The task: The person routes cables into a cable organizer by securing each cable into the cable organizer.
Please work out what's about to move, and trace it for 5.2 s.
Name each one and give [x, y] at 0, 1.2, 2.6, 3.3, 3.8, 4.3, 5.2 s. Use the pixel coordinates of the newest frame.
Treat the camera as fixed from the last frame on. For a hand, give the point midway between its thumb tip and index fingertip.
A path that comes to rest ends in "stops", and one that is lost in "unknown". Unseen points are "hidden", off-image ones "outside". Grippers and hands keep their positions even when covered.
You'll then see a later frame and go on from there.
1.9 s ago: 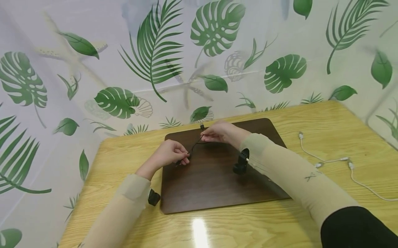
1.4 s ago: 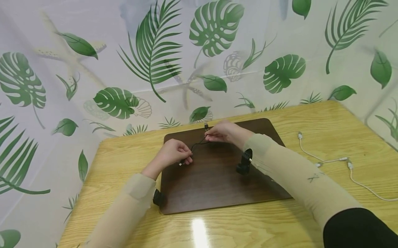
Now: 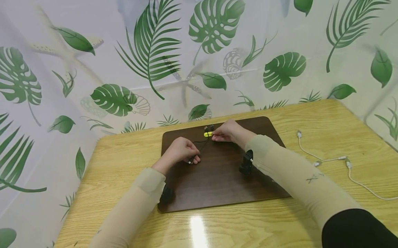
left hand: [206, 152] [206, 153] [205, 152] [205, 151] [205, 151] [204, 153] [194, 153]

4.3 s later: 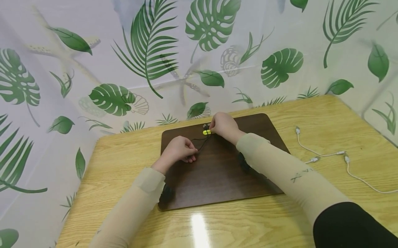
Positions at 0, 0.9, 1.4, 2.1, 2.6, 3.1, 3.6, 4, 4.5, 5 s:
left hand: [203, 150] [193, 151] [190, 151] [197, 148] [203, 147] [209, 144] [215, 145] [221, 146] [228, 148] [235, 149]
right hand: [216, 130] [217, 130] [217, 130] [218, 131] [220, 133] [223, 135] [229, 138] [236, 141] [243, 143] [249, 146]

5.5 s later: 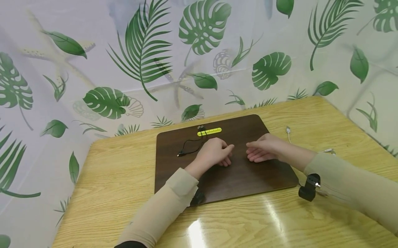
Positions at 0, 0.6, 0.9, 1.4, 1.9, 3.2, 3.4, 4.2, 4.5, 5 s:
white cable: [301, 185] [301, 185] [301, 185] [301, 185] [301, 185] [301, 185] [301, 185] [303, 180] [302, 180] [303, 176]
left hand: [236, 150] [243, 152] [248, 153] [254, 156] [262, 158] [279, 158] [283, 157] [288, 159] [289, 159] [290, 162]
right hand: [248, 148] [262, 150] [270, 151] [283, 155] [296, 159] [315, 180] unknown

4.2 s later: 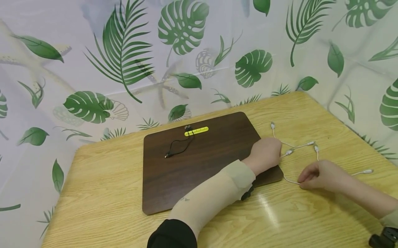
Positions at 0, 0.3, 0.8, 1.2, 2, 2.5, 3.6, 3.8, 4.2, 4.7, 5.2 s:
white cable: [283, 174] [283, 174] [284, 170] [283, 166] [276, 161] [269, 161] [258, 158] [255, 157] [249, 155] [243, 153] [234, 151]
left hand: [274, 154] [274, 153] [276, 157] [273, 154] [272, 148] [266, 147] [255, 144] [252, 143] [246, 141] [239, 137] [230, 137]
right hand: [298, 179] [299, 180] [303, 180] [304, 177] [298, 172] [293, 174] [279, 169] [276, 167] [271, 164] [265, 161] [255, 160]

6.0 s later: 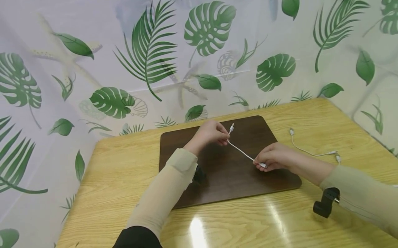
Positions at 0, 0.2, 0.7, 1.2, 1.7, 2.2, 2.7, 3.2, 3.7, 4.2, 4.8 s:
white cable: [238, 149] [235, 147] [229, 143] [226, 139] stops
left hand: [233, 136] [230, 135] [225, 130] [221, 128] stops
right hand: [255, 160] [252, 158] [246, 153] [242, 148] [241, 148] [238, 150] [238, 149] [238, 150] [238, 150] [237, 150] [240, 147]

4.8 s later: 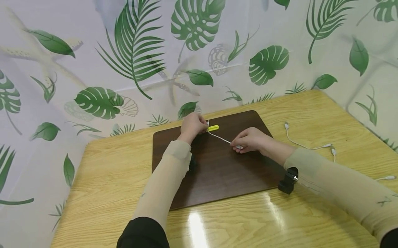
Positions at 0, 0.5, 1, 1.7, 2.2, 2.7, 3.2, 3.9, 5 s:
white cable: [220, 138] [220, 137] [219, 138] [220, 137] [219, 137] [217, 139] [217, 139] [216, 140] [213, 145]
right hand: [235, 143] [236, 143] [234, 143] [236, 144] [234, 145] [232, 146] [232, 146] [232, 147] [227, 155]

